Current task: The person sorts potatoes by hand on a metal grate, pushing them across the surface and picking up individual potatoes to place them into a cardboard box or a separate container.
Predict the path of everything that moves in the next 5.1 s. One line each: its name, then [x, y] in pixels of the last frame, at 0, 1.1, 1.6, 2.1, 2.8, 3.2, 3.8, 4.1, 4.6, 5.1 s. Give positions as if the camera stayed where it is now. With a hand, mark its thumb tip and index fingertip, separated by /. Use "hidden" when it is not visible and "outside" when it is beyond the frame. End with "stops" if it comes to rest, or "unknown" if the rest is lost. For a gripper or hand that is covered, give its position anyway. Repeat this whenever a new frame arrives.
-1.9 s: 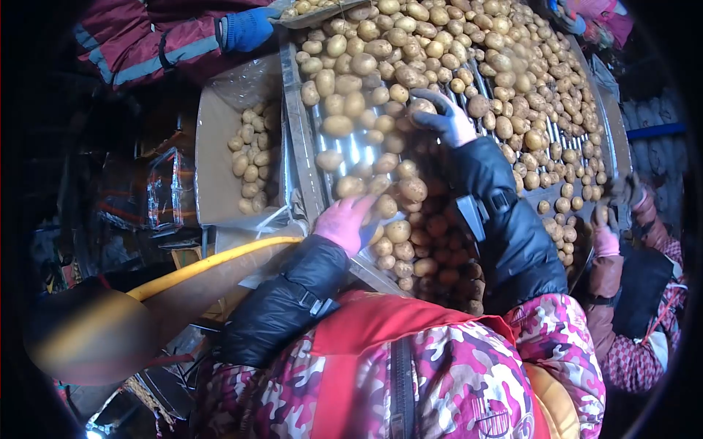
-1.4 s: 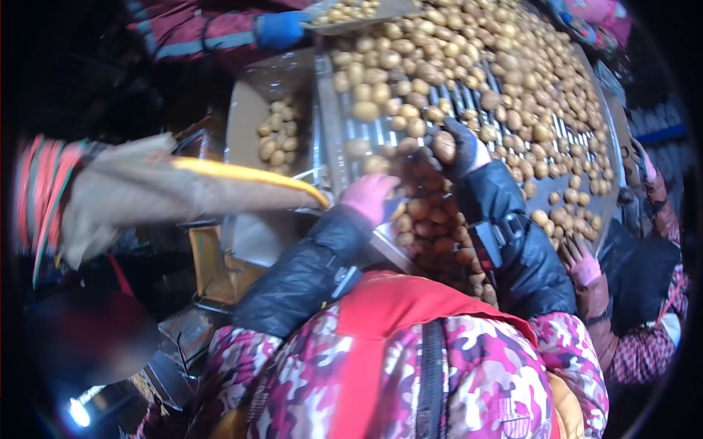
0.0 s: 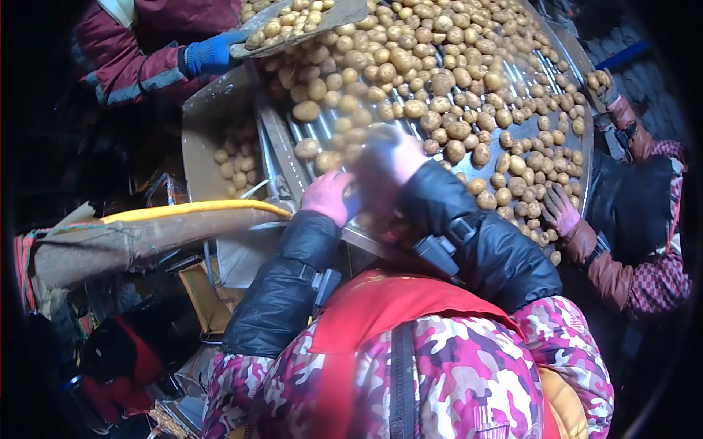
handful of small potatoes: hidden [293, 226] [347, 192] [348, 192] [349, 193] hidden hidden hidden hidden hidden
right hand: [367, 141]/[370, 134] [386, 157]/[382, 141] [385, 141]/[391, 110] [467, 181]/[470, 156] [382, 147]/[372, 127] [422, 37]/[422, 20] [478, 122]/[481, 104] [478, 62]/[492, 53] [427, 82]/[426, 69] [479, 55]/[475, 55]

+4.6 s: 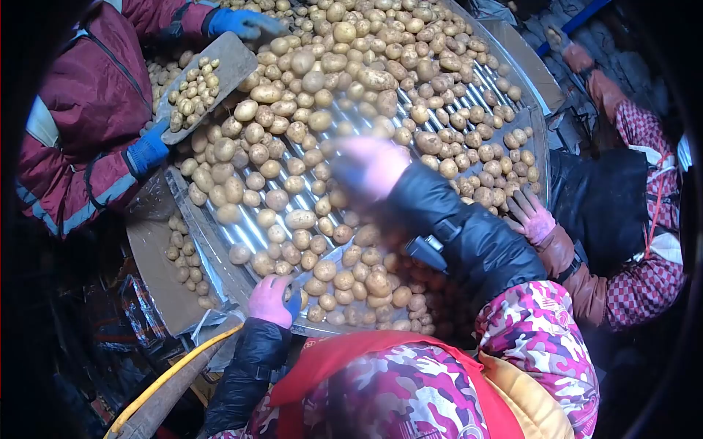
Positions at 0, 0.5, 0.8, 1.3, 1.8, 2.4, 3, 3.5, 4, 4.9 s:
handful of small potatoes: hidden hidden hidden hidden [311, 299] [321, 316] [322, 314] [322, 312] [317, 310] [316, 309]
left hand: [298, 295]/[290, 279] [298, 293]/[290, 278] [296, 294]/[290, 279] [296, 294]/[290, 278] [312, 289]/[323, 282] [309, 294]/[334, 290] [318, 294]/[340, 295] [315, 297]/[339, 292] [318, 290]/[337, 287] [301, 281]/[335, 274]
right hand: [337, 163]/[337, 141] [402, 93]/[399, 91] [421, 124]/[421, 116] [347, 103]/[345, 95] [349, 211]/[343, 191] [390, 164]/[377, 143] [425, 133]/[414, 120] [387, 164]/[378, 150] [356, 244]/[352, 227] [338, 185]/[330, 177]

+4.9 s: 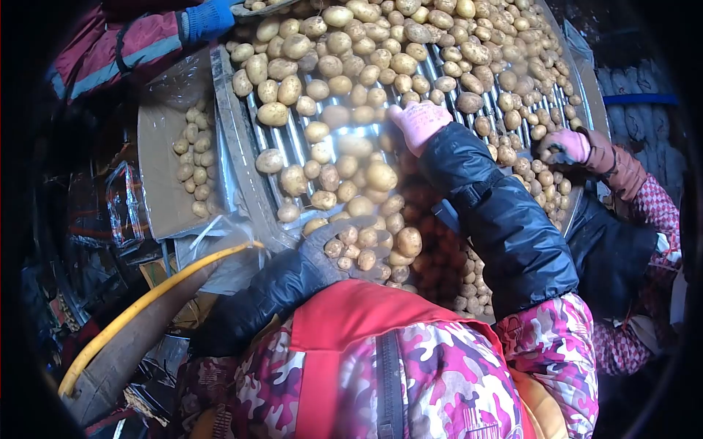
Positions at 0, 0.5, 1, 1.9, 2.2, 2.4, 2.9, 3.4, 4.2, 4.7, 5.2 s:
handful of small potatoes: [354, 248] [352, 244] [349, 247] [275, 314] [216, 296] [220, 299] hidden hidden hidden hidden hidden
small round potato: hidden hidden [410, 202] [276, 321] hidden hidden hidden hidden hidden hidden hidden
left hand: [352, 211]/[394, 216] [345, 215]/[363, 222] [342, 219]/[371, 218] [246, 296]/[263, 288] [199, 294]/[208, 281] [197, 288]/[213, 279] [342, 252]/[343, 226] [414, 274]/[436, 259] [341, 231]/[346, 198] [332, 177]/[324, 146] [358, 249]/[372, 223]
right hand: [406, 128]/[399, 117] [383, 123]/[372, 111] [432, 196]/[403, 175] [252, 304]/[253, 309] [200, 288]/[204, 287] [223, 281]/[218, 274] [441, 306]/[437, 303] [457, 328]/[467, 312] [401, 204]/[408, 172] [467, 189]/[472, 171] [451, 147]/[454, 139]

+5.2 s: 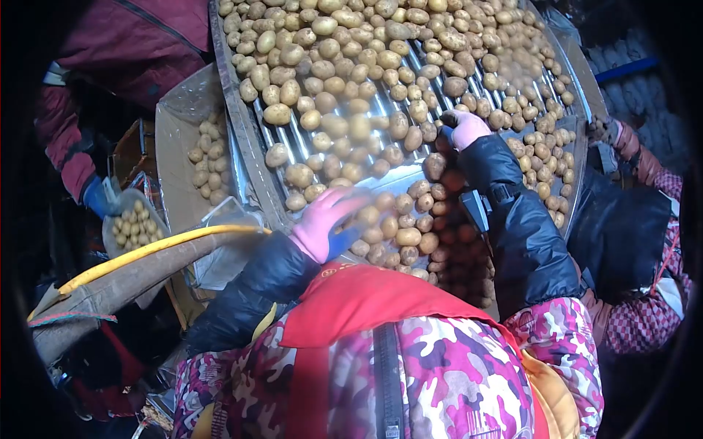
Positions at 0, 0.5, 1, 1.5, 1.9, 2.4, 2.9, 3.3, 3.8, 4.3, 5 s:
large oblong potato: hidden hidden hidden hidden hidden [371, 158] [338, 229] [309, 247] [270, 272] [137, 271] hidden
large oblong potato: hidden hidden hidden hidden hidden hidden hidden hidden [455, 195] [381, 266] [248, 281]
left hand: [359, 223]/[369, 195] [348, 188]/[356, 169] [311, 191]/[319, 178] [312, 181]/[323, 177] [309, 193]/[313, 180] [327, 179]/[341, 168] [335, 189]/[342, 186] [371, 238]/[374, 221] [274, 281]/[270, 257] [126, 278]/[133, 267] [236, 279]/[266, 268]
right hand: [442, 128]/[445, 121] [441, 135]/[445, 120] [381, 196]/[379, 161] [479, 205]/[493, 182] [415, 120]/[417, 93] [388, 148]/[377, 132] [431, 106]/[426, 72] [444, 111]/[442, 95] [469, 165]/[446, 167] [364, 229]/[352, 249] [298, 223]/[283, 234]

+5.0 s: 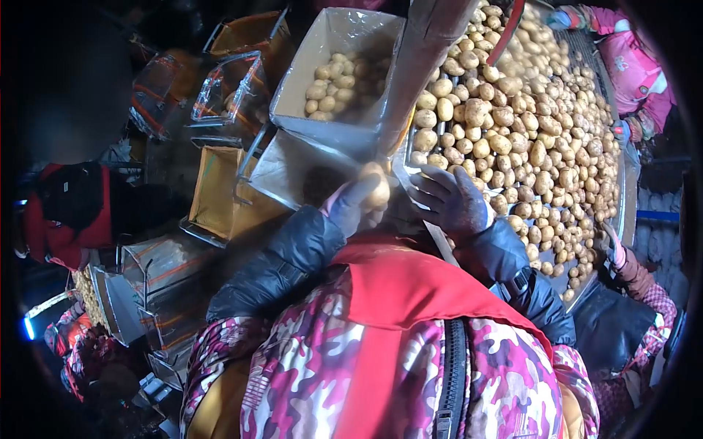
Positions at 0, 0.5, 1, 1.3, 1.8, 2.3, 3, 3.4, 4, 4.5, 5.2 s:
small yellow potato: hidden hidden [375, 187] [372, 188] [367, 190] [402, 208] [446, 231] hidden hidden hidden hidden
oval yellow potato: hidden hidden hidden hidden hidden hidden hidden hidden [467, 191] [442, 185] [436, 181]
left hand: [374, 174]/[392, 188] [326, 117]/[341, 119] [364, 145]/[397, 167] [386, 186]/[397, 180] [360, 149]/[392, 164] [454, 184]/[480, 197] [456, 218]/[465, 207] [357, 184]/[364, 166] [473, 208]/[477, 182] [451, 182]/[457, 174] [446, 170]/[449, 170]
right hand: [458, 165]/[420, 171] [480, 224]/[469, 219] [461, 259]/[464, 240] [460, 258]/[463, 240] [461, 244]/[468, 229] [445, 228]/[455, 211] [485, 234]/[496, 232] [502, 281]/[510, 285] [489, 240]/[495, 224] [483, 356]/[480, 355] [485, 228]/[491, 206]

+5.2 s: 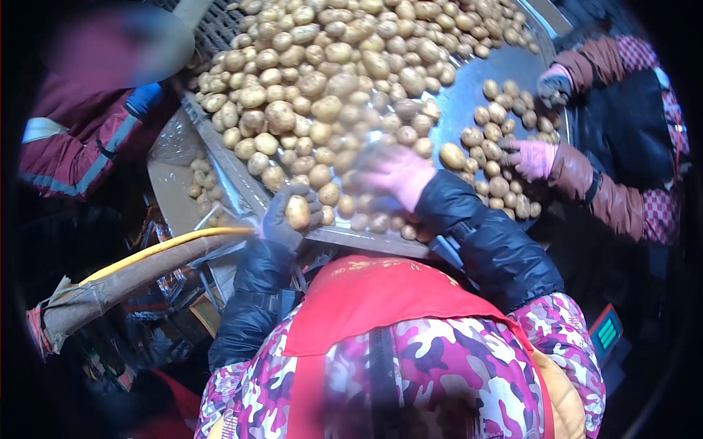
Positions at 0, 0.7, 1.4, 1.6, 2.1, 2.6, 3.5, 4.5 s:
oval yellow potato: [298, 212] [296, 214] [305, 222] [303, 227] [249, 291] hidden hidden hidden
round tan potato: hidden hidden [303, 193] [296, 195] [235, 274] hidden hidden hidden
round tan potato: hidden hidden [333, 121] [318, 177] [253, 264] hidden hidden hidden
left hand: [294, 197]/[302, 188] [283, 190]/[306, 195] [284, 187]/[316, 175] [280, 189]/[305, 173] [240, 277]/[243, 259] [254, 264]/[259, 260] [280, 192]/[315, 186] [290, 182]/[323, 179]
right hand: [379, 199]/[362, 177] [343, 147]/[335, 120] [333, 133]/[330, 106] [317, 192]/[313, 157] [334, 207]/[314, 192] [286, 133]/[268, 102] [309, 182]/[296, 158] [354, 56]/[360, 15]

